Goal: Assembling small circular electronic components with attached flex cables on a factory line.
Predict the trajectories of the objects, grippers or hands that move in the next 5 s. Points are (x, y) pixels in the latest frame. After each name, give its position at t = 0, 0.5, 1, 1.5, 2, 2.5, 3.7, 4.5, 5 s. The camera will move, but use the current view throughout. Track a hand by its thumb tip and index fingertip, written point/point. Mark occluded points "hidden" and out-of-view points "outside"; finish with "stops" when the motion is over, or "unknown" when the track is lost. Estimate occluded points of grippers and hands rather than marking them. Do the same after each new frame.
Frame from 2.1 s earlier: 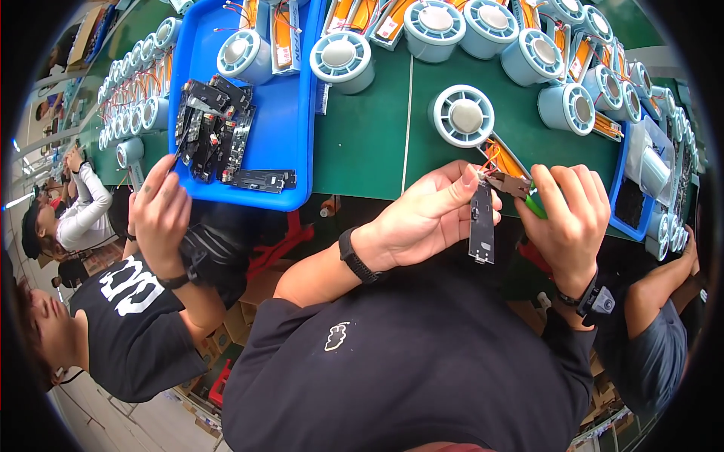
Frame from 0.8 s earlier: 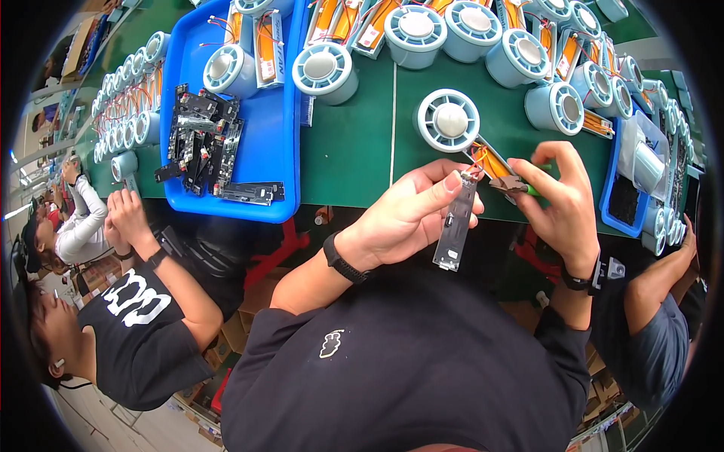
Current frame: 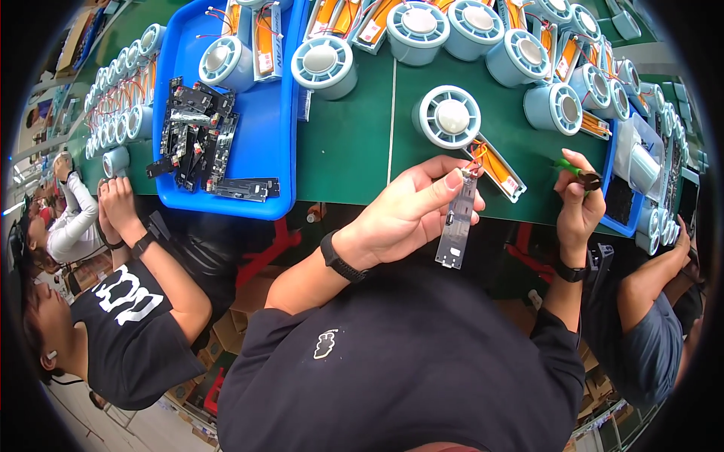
green-handled cutting pliers: (580, 175) (556, 199) (528, 191) (521, 184) (519, 182) (514, 181) (538, 207) (519, 183) (522, 185)
long black circuit board: (457, 221) (463, 223) (478, 226) (482, 227) (480, 228) (494, 223) (478, 225) (483, 232) (484, 232)
left hand: (453, 168)/(474, 170) (461, 172)/(479, 171) (471, 176)/(487, 171) (475, 176)/(488, 170) (473, 176)/(486, 171) (474, 175)/(486, 182) (469, 171)/(492, 174) (478, 182)/(496, 178) (480, 182)/(499, 181)
right hand: (570, 184)/(566, 150) (543, 196)/(553, 159) (526, 202)/(536, 164) (511, 201)/(530, 161) (511, 195)/(530, 161) (524, 182)/(533, 157) (534, 199)/(535, 175) (536, 188)/(537, 162) (538, 187)/(541, 173)

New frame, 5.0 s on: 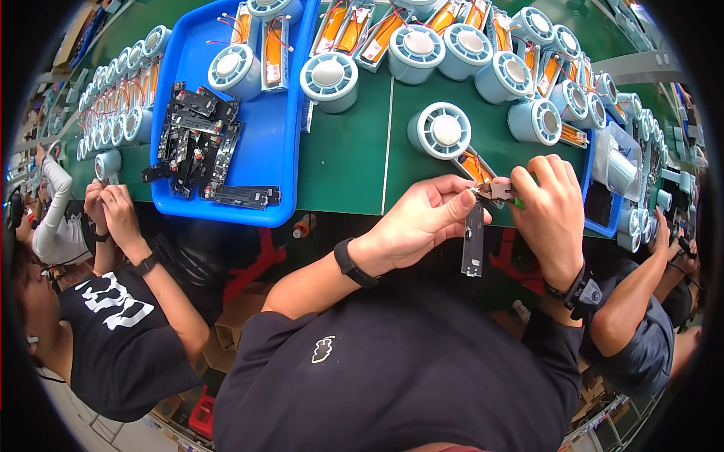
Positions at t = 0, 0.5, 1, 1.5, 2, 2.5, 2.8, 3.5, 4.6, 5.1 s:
green-handled cutting pliers: (506, 193) (503, 193) (476, 175) (486, 173) (510, 172) (493, 192) (515, 191) (495, 195) (531, 207) (507, 167)
long black circuit board: (473, 236) (485, 236) (421, 208) (416, 190) (412, 189) (436, 225) (463, 231) (464, 238) (476, 234) (434, 229)
left hand: (468, 190)/(485, 190) (464, 188)/(478, 197) (429, 162)/(444, 170) (419, 148)/(446, 161) (419, 146)/(447, 157) (441, 185)/(459, 177) (461, 184)/(471, 181) (462, 201)/(471, 193) (455, 193)/(462, 186) (439, 196)/(453, 181)
right hand: (520, 194)/(522, 181) (515, 185)/(519, 174) (498, 174)/(505, 174) (502, 182)/(514, 181) (502, 185)/(517, 173) (500, 202)/(507, 179) (517, 202)/(525, 173) (494, 211)/(511, 175) (542, 219)/(537, 202) (516, 170)/(523, 159)

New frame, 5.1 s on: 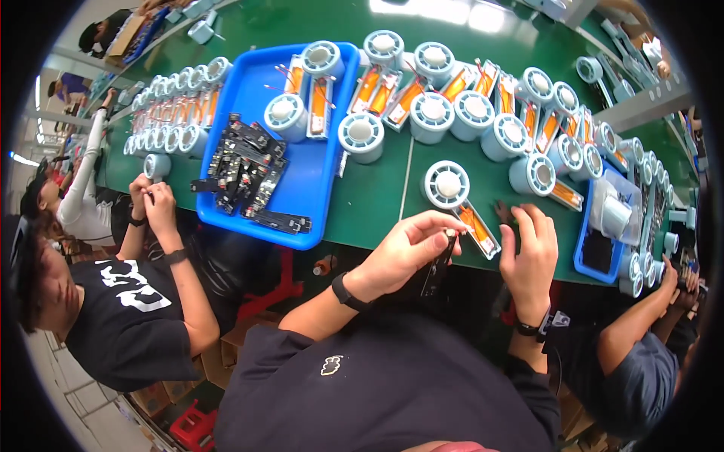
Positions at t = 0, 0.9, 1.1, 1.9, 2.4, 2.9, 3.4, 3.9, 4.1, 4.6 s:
green-handled cutting pliers: (508, 217) (523, 225) stops
light blue handheld fan with orange battery: (455, 199) (455, 199) (455, 199) (455, 199) (455, 199) (455, 199) (459, 191) (423, 184) (420, 171) (425, 165)
long black circuit board: (438, 266) (443, 268) (401, 283) hidden hidden hidden hidden hidden hidden hidden
left hand: (443, 236)/(458, 227) (439, 283)/(430, 263) (394, 285)/(389, 264) (364, 182)/(355, 186) (379, 251)/(381, 251) (353, 247)/(358, 246) (252, 139)/(250, 123) (226, 156)/(227, 144) (264, 152)/(261, 137) (263, 156)/(261, 150)
right hand: (517, 220)/(523, 210) (445, 290)/(448, 282) (418, 282)/(417, 275) (410, 264)/(413, 259) (411, 265)/(415, 260) (460, 275)/(452, 256) (454, 252)/(468, 217) (439, 240)/(449, 212) (436, 228)/(446, 206) (437, 222)/(445, 204)

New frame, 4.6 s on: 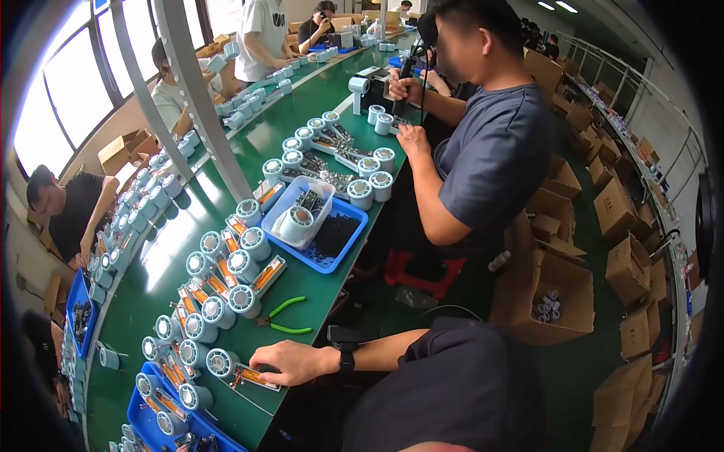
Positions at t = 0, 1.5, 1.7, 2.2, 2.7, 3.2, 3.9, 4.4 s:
light blue handheld fan with orange battery: (233, 367) (241, 342) (240, 343) (235, 353) (230, 368) stops
left hand: (192, 451)/(189, 450) (226, 418)/(218, 417) (218, 422)/(212, 421) (255, 410)/(232, 404) (233, 385)/(230, 379) (242, 381)/(240, 379) (236, 383)/(233, 385) (243, 388)/(235, 385)
right hand: (264, 381)/(257, 369) (264, 352)/(260, 344) (264, 351)/(260, 344) (268, 366)/(265, 361) (260, 381)/(267, 376) (261, 379)/(267, 370) (261, 378)/(269, 370) (265, 379)/(273, 373)

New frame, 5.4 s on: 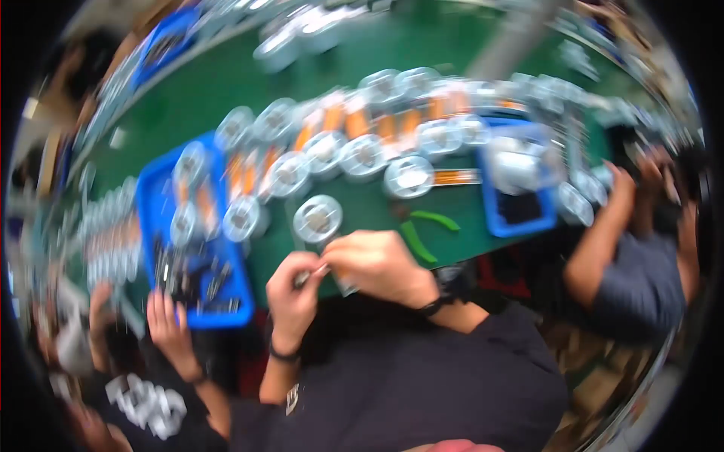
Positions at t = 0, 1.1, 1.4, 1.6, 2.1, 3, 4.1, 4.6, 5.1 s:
long black circuit board: hidden (297, 274) (306, 275) (318, 276) (318, 274) (301, 283) (320, 263) (310, 261) (301, 259)
left hand: (322, 268)/(317, 267) (316, 261)/(304, 249) (321, 282)/(302, 258) (328, 284)/(315, 257) (335, 282)/(325, 256) (317, 284)/(312, 260) (331, 273)/(322, 246) (329, 262)/(324, 247) (309, 267)/(296, 243)
right hand: (341, 263)/(331, 259) (336, 256)/(316, 248) (338, 257)/(325, 249) (335, 262)/(327, 253) (333, 262)/(328, 255) (354, 242)/(350, 228) (341, 251)/(325, 248) (335, 261)/(324, 248) (349, 257)/(340, 239)

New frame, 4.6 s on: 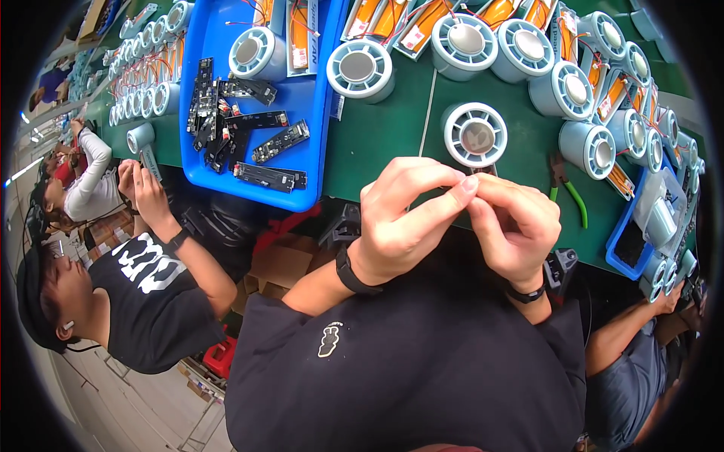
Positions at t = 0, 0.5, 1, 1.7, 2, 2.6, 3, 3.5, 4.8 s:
light blue handheld fan with orange battery: (475, 144) (475, 144) (475, 144) (475, 144) (475, 144) (475, 144) (475, 144) (475, 144) (461, 137)
long black circuit board: (437, 180) (425, 171) (446, 191) (437, 145) (442, 144) (436, 137) (426, 138) (485, 195) (480, 140)
left hand: (456, 191)/(474, 180) (426, 182)/(434, 149) (441, 209)/(458, 179) (449, 203)/(466, 182) (454, 201)/(470, 183) (459, 192)/(474, 174) (455, 187)/(467, 167) (490, 213)/(499, 170) (442, 133)/(451, 128)
right hand: (469, 198)/(469, 178) (481, 198)/(492, 177) (479, 189)/(474, 186) (480, 185)/(478, 182) (475, 188)/(472, 186) (480, 195)/(471, 176) (478, 200)/(469, 175) (464, 231)/(472, 191) (478, 161)/(486, 146)

